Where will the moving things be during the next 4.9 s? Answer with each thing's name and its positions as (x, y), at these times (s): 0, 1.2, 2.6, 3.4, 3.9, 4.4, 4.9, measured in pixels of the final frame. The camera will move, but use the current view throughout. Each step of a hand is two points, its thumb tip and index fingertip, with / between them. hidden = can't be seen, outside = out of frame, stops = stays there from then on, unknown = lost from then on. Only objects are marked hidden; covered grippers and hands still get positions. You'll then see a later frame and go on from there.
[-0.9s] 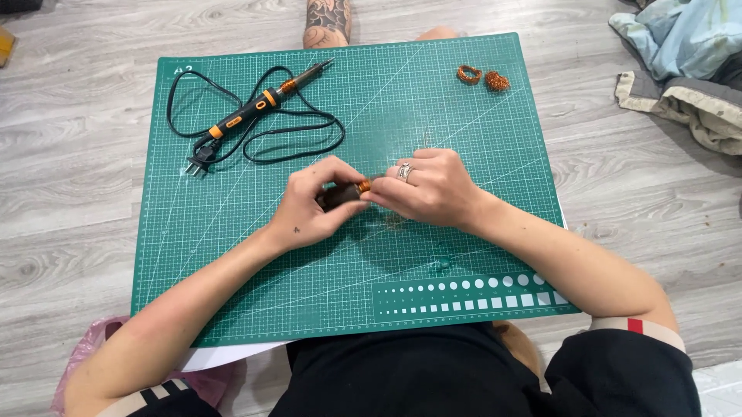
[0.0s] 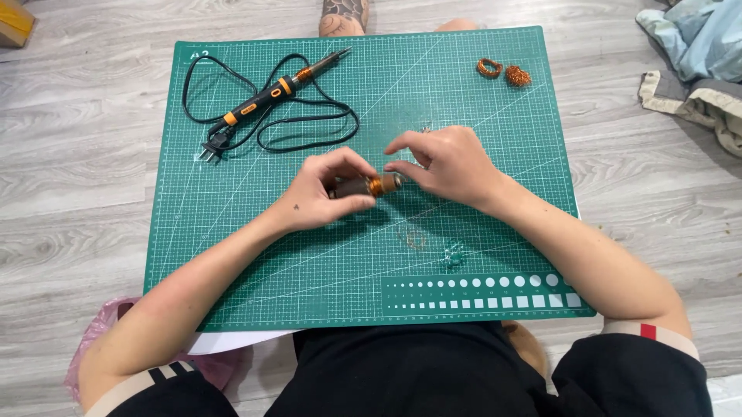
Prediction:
motor armature with copper windings: (365, 185) (356, 164) (377, 205) (377, 202) (350, 157) (376, 206) (372, 202)
thin loose copper wire strand: (413, 236) (427, 243) (447, 242) stops
left hand: (372, 200)/(372, 172) (366, 177)/(359, 149) (383, 225)/(389, 164) (390, 221)/(392, 190) (364, 166)/(357, 139) (382, 222)/(373, 176) (388, 210)/(387, 191)
right hand: (393, 159)/(390, 152) (416, 160)/(390, 167) (397, 153)/(411, 161) (391, 170)/(399, 176) (398, 160)/(391, 167) (384, 179)/(406, 173) (382, 183)/(408, 179)

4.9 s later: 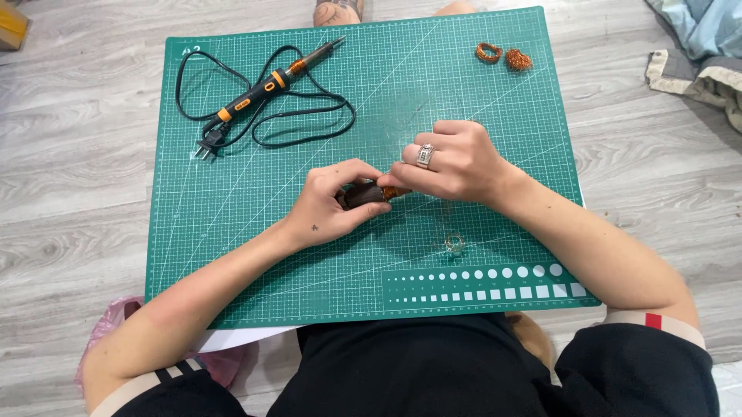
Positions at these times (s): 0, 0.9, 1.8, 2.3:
motor armature with copper windings: (371, 193) (363, 167) (378, 207) (357, 164)
left hand: (388, 201)/(387, 182) (371, 176)/(366, 151) (388, 221)/(392, 189) (368, 171)/(359, 153)
right hand: (380, 174)/(408, 169) (409, 151)/(397, 166) (390, 169)/(416, 167) (394, 157)/(398, 163)

